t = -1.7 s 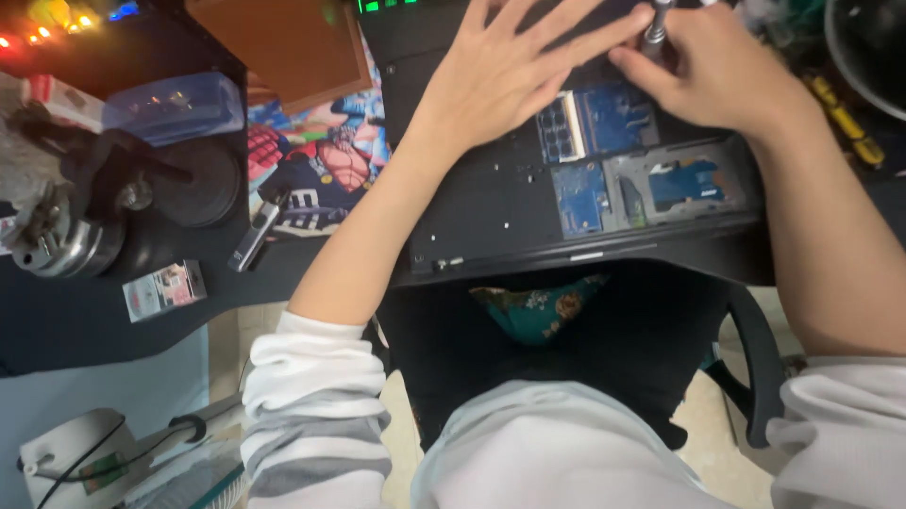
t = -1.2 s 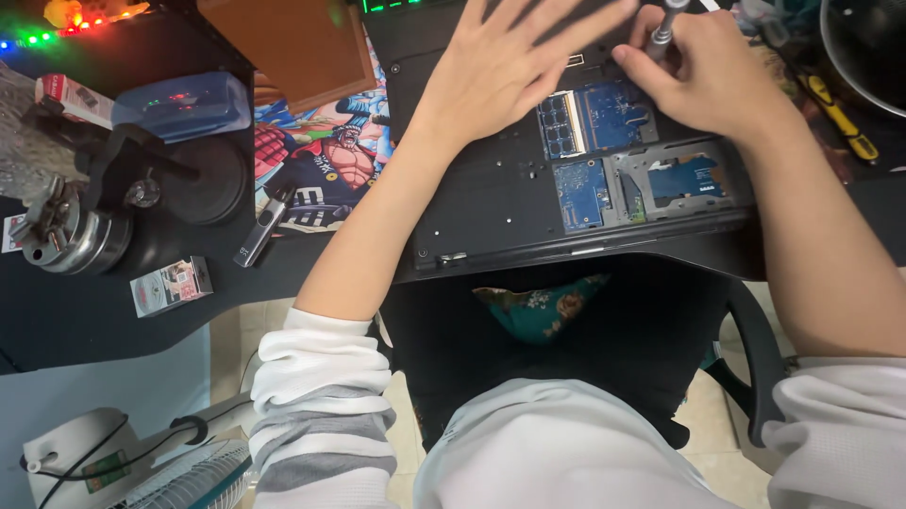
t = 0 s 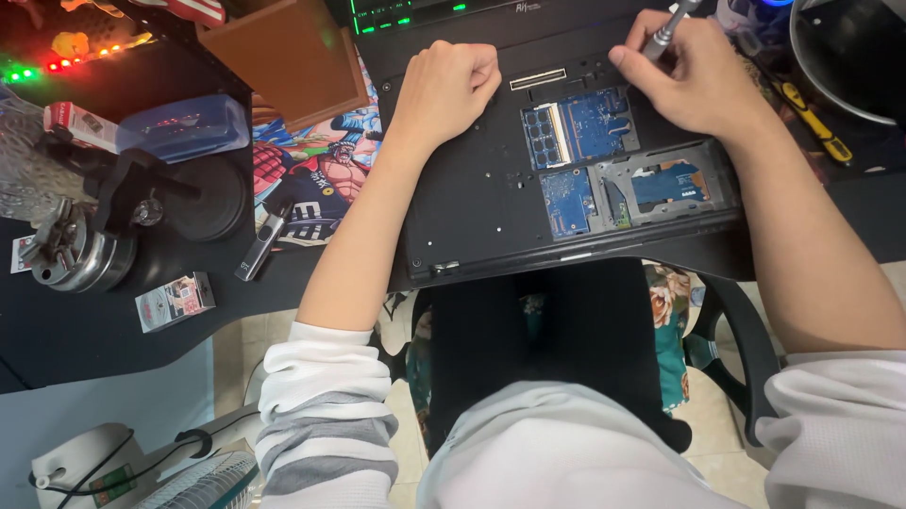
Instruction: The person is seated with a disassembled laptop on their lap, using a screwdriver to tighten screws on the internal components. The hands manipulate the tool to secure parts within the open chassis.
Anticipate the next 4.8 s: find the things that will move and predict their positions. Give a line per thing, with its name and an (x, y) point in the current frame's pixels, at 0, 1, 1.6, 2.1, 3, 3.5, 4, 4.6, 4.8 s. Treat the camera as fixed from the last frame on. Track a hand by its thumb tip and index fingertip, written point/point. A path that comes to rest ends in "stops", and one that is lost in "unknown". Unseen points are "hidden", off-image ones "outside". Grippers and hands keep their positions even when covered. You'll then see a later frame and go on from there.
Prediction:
silver precision screwdriver: (665, 34) (658, 43) stops
right hand: (614, 50)/(633, 75) (611, 52)/(624, 68) (602, 63)/(617, 76) (610, 61)/(622, 72) (614, 58)/(627, 74) (615, 55)/(630, 69) (612, 58)/(630, 82) stops

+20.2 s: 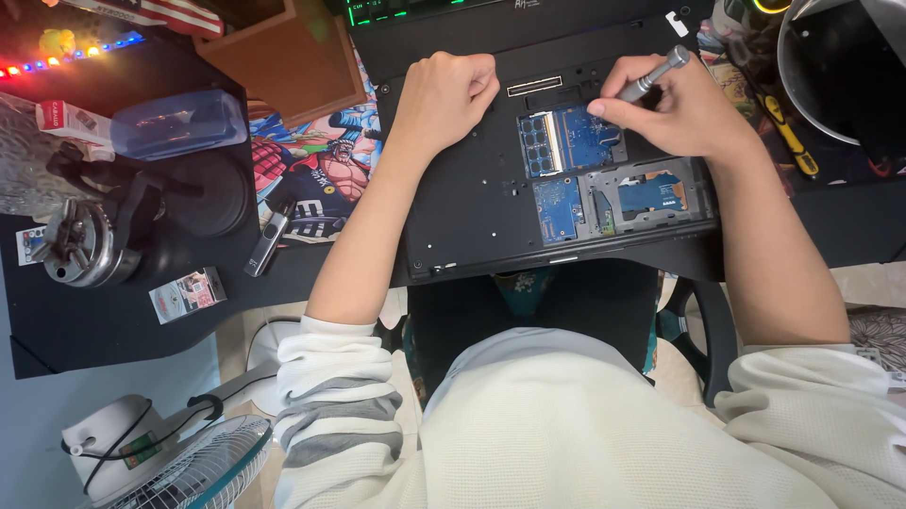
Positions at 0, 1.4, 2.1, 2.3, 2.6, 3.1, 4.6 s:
right hand: (588, 109)/(603, 117) (591, 100)/(605, 112) (585, 114)/(596, 114) (584, 120)/(595, 119) (585, 121)/(599, 125) (591, 110)/(609, 127) (597, 114)/(625, 138)

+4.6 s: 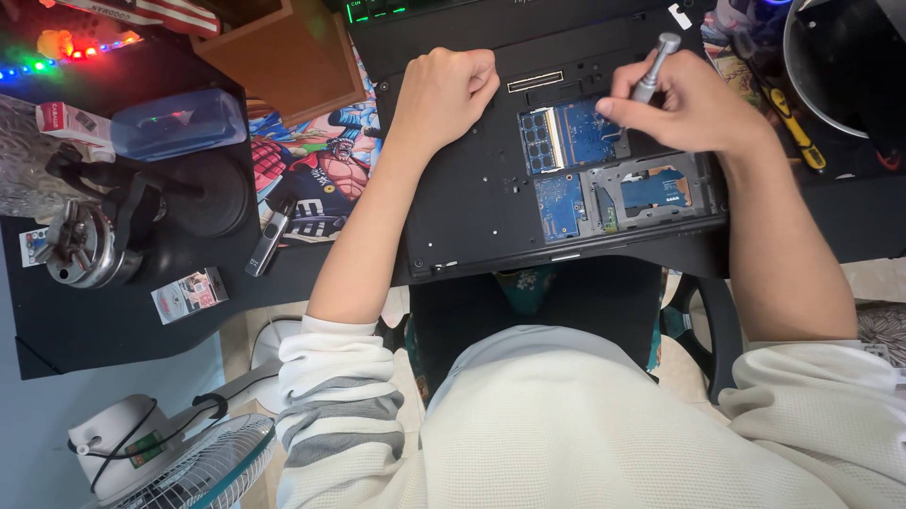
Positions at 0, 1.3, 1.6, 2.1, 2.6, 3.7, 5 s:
silver precision screwdriver: (650, 79) (647, 97) (639, 99) (640, 93) (640, 94) (642, 97) (634, 97)
right hand: (599, 108)/(627, 132) (593, 115)/(615, 136) (588, 117)/(611, 136) (586, 121)/(612, 141) (584, 127)/(607, 145) (587, 124)/(608, 142) (582, 126)/(593, 130)

